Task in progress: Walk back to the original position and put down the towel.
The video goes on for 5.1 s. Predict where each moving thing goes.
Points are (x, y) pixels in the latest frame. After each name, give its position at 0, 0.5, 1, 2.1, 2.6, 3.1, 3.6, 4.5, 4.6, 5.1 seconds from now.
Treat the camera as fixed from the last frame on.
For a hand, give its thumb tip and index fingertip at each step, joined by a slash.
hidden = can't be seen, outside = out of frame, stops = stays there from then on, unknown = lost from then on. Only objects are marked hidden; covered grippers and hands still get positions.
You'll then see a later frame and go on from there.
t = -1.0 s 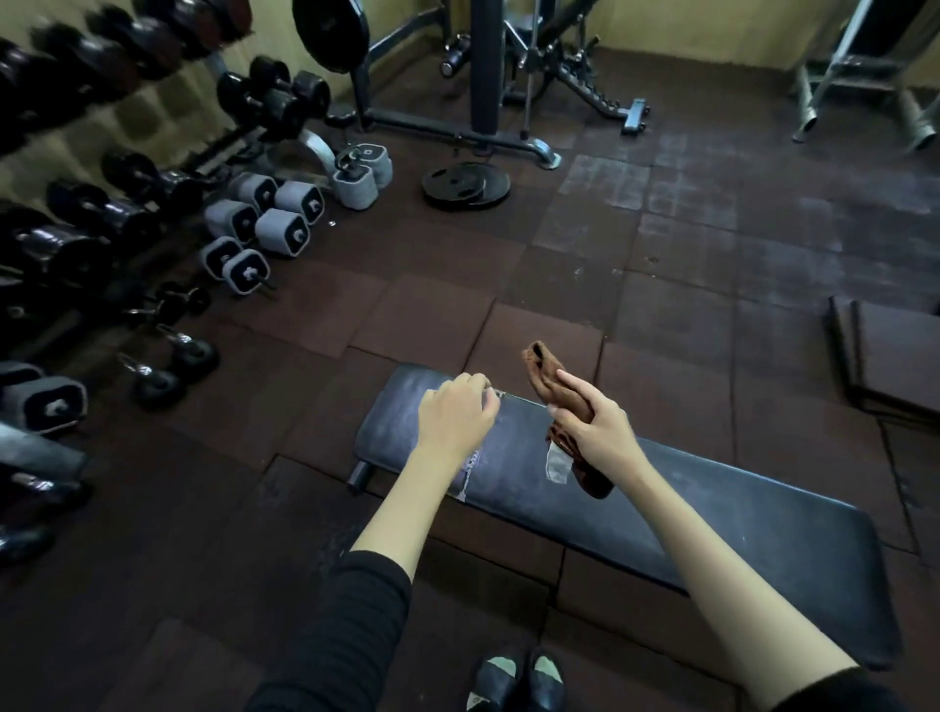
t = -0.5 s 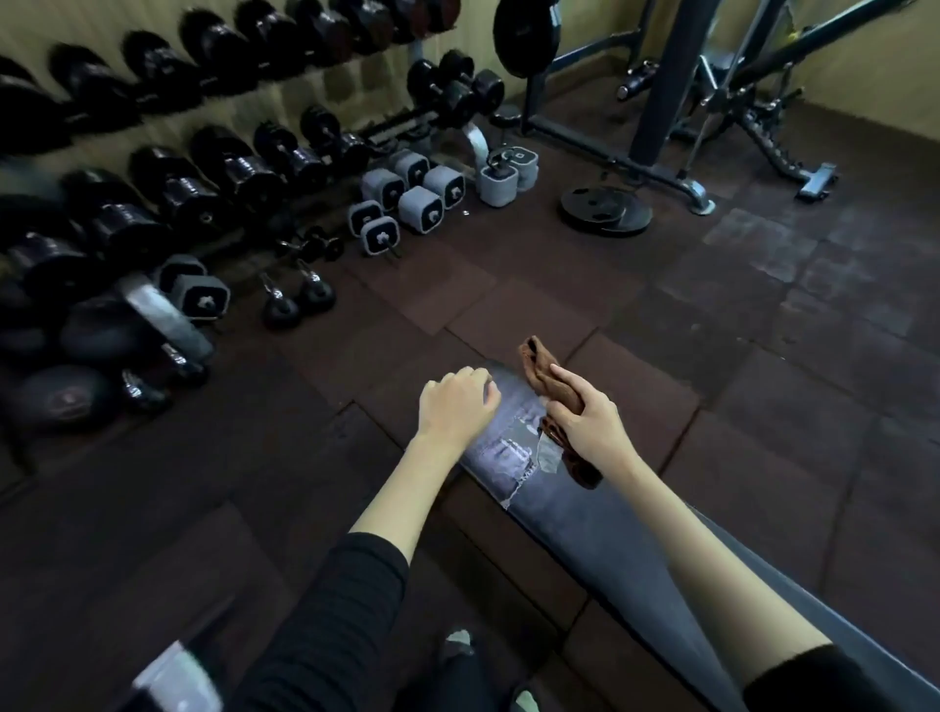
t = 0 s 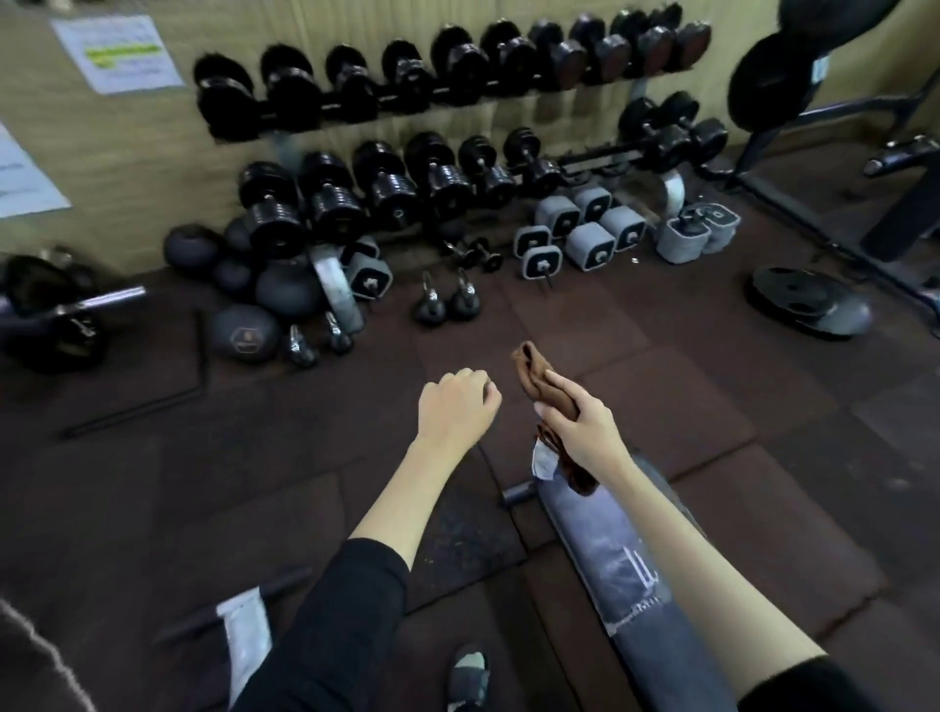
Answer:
brown towel: (552, 401) (389, 316) (272, 276) outside outside outside outside outside outside outside
left hand: (487, 383)/(481, 390) (329, 322)/(330, 330) (216, 299)/(220, 311) outside outside outside outside outside outside outside
right hand: (539, 406)/(544, 372) (379, 321)/(378, 295) (263, 281)/(250, 262) outside outside outside outside outside outside outside

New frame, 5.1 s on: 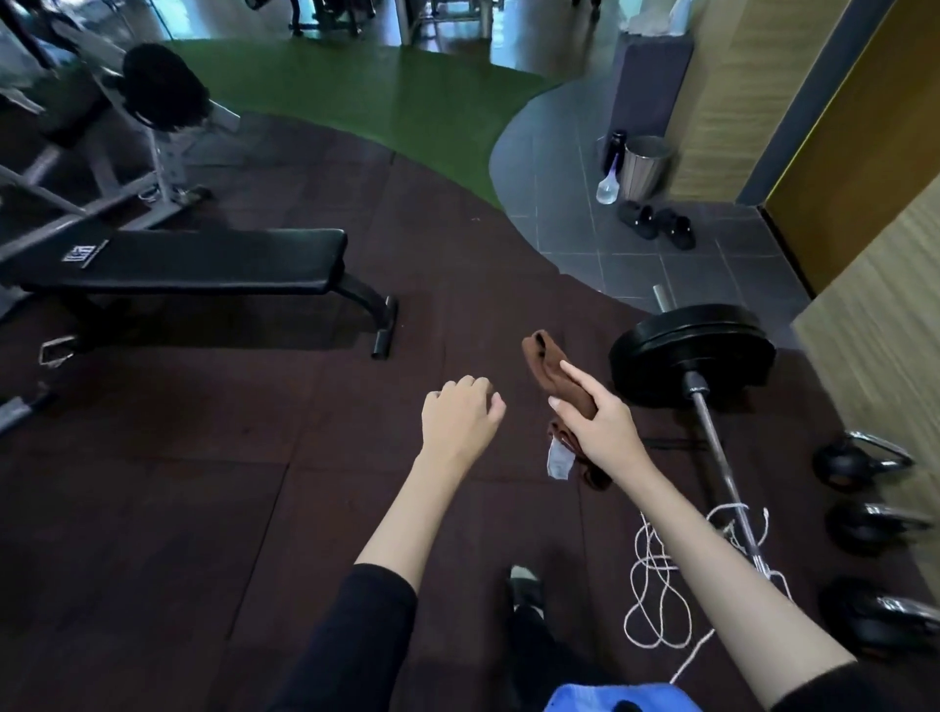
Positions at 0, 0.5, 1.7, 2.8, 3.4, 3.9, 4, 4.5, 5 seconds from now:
brown towel: (564, 392) (530, 213) (518, 41) outside outside outside outside (643, 5) (655, 36)
left hand: (489, 399)/(481, 408) (485, 222)/(478, 239) (493, 42)/(490, 52) outside outside outside outside (637, 1)/(644, 2) (647, 26)/(658, 22)
right hand: (553, 403)/(558, 364) (523, 215)/(526, 195) (512, 40)/(517, 32) outside outside outside outside (638, 4)/(650, 4) (647, 36)/(659, 35)

